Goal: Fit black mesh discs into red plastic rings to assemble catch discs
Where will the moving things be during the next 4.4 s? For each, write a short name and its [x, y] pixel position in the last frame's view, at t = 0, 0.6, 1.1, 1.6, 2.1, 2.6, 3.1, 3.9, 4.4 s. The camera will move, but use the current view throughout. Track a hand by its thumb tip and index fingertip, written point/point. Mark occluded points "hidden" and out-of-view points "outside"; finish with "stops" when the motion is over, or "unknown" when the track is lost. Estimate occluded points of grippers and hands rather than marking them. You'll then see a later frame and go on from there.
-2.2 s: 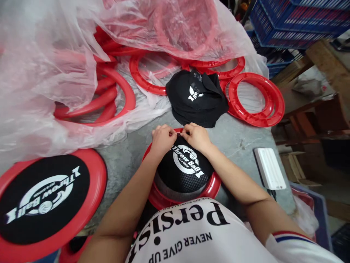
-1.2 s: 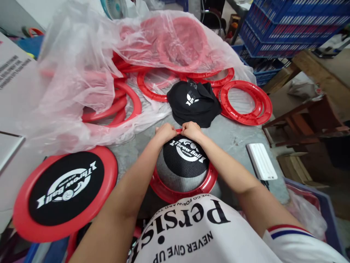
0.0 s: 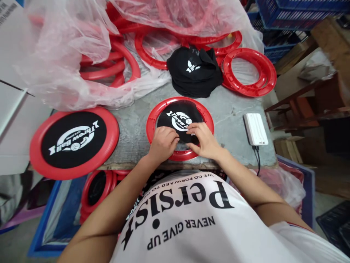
left hand: [178, 137]/[179, 139] [177, 149]/[180, 151] [178, 154]/[181, 155] [182, 154]/[184, 156] [183, 153]/[184, 156] [183, 154]/[183, 157] [183, 153]/[184, 157] [177, 138]/[180, 134] [168, 131]/[167, 123]
right hand: [186, 143]/[185, 135] [186, 148]/[185, 152] [186, 151]/[187, 155] [187, 152]/[189, 157] [188, 152]/[190, 156] [189, 153]/[190, 156] [188, 152]/[191, 156] [196, 143]/[196, 143] [201, 118]/[198, 120]

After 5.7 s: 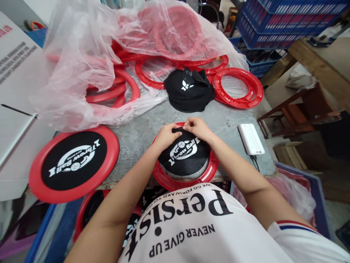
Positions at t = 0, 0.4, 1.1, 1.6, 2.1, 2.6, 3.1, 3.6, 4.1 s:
red plastic ring: [184, 158] [183, 158] [183, 157] [183, 157] [185, 157] [178, 140] [179, 135] stops
black mesh disc with logo: [184, 151] [183, 152] [184, 151] [183, 152] [184, 151] [178, 135] [178, 130] stops
left hand: [180, 133]/[180, 132] [175, 131]/[176, 131] [176, 127]/[178, 129] [176, 126]/[178, 129] [174, 126]/[176, 125] [168, 134]/[168, 129] [178, 145]/[179, 147] [183, 146]/[183, 148] [185, 151]/[186, 153]
right hand: [183, 128]/[185, 128] [183, 128]/[184, 131] [182, 126]/[183, 129] [184, 125]/[183, 127] [193, 124]/[188, 121] [190, 161]/[188, 163] [189, 146]/[189, 147] [189, 144]/[189, 146] [189, 150]/[189, 153]

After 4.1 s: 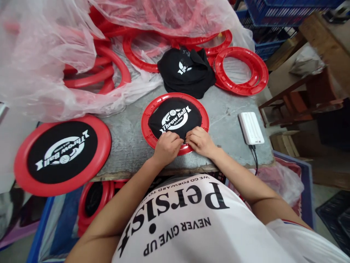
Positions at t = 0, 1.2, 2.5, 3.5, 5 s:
red plastic ring: [175, 124] [177, 125] [176, 125] [179, 147] [166, 157]
black mesh disc with logo: [175, 121] [177, 122] [176, 122] [179, 143] [168, 159]
left hand: [182, 141]/[183, 144] [184, 149]/[184, 152] [182, 149]/[184, 149] [156, 136]/[154, 137] [152, 137]/[149, 138]
right hand: [186, 141]/[186, 144] [191, 146]/[193, 151] [191, 147]/[192, 147] [190, 113]/[190, 115] [176, 125]/[177, 124]

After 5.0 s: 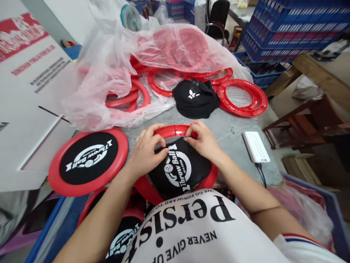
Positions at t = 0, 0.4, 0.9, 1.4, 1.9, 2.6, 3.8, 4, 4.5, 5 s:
red plastic ring: [176, 167] [170, 169] [175, 169] [179, 166] [179, 165] [184, 167] [183, 168] [183, 168] [184, 167] [189, 165]
black mesh disc with logo: [178, 167] [174, 172] [178, 172] [181, 169] [180, 168] [185, 169] [185, 170] [184, 170] [185, 169] [191, 167]
left hand: [166, 147]/[163, 148] [175, 145]/[174, 141] [179, 142]/[178, 143] [180, 136]/[180, 140] [179, 136]/[179, 139] [176, 144]/[184, 138] [180, 136]/[182, 141] [180, 137]/[182, 141] [181, 137]/[181, 141] [178, 143]/[181, 139]
right hand: [186, 139]/[187, 138] [181, 140]/[182, 140] [185, 141]/[186, 141] [189, 138]/[189, 140] [189, 136]/[190, 140] [190, 139]/[186, 138] [188, 137]/[190, 140] [189, 137]/[190, 140] [191, 137]/[192, 140] [197, 136]/[194, 133]

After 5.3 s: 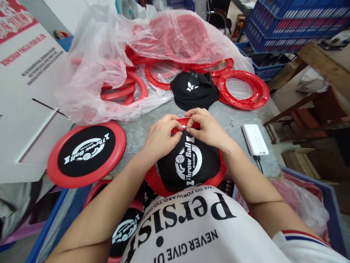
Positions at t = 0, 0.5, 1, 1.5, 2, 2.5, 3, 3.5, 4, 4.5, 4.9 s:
black mesh disc with logo: [188, 159] [188, 159] [188, 160] [189, 159] [194, 157] [195, 157] [195, 158] [194, 159] [196, 161] stops
left hand: [179, 133]/[182, 132] [180, 131]/[180, 133] [177, 130]/[178, 133] [174, 131]/[178, 129] [175, 137]/[175, 131] [182, 130]/[182, 132] [181, 130]/[181, 133] [179, 130]/[180, 133] [179, 141]/[184, 134] [179, 135]/[180, 138] [179, 134]/[180, 137]

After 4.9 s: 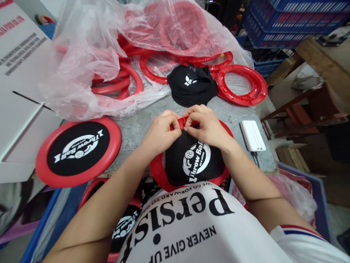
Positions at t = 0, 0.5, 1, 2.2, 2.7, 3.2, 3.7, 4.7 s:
red plastic ring: [191, 156] [191, 156] [192, 157] [190, 156] [191, 156] [192, 156] [199, 151] [181, 151]
black mesh disc with logo: [195, 158] [195, 158] [196, 158] [195, 158] [195, 157] [196, 157] [201, 152] [183, 152]
left hand: [177, 130]/[178, 133] [177, 131]/[178, 133] [180, 132]/[181, 134] [179, 134]/[179, 134] [179, 132]/[180, 134] [179, 130]/[181, 133] [176, 141]/[175, 137] [173, 131]/[171, 133]
right hand: [186, 128]/[188, 131] [187, 128]/[189, 132] [187, 128]/[190, 132] [185, 129]/[187, 132] [185, 129]/[187, 131] [186, 127]/[188, 132] [201, 126]/[199, 123] [198, 129]/[196, 122]

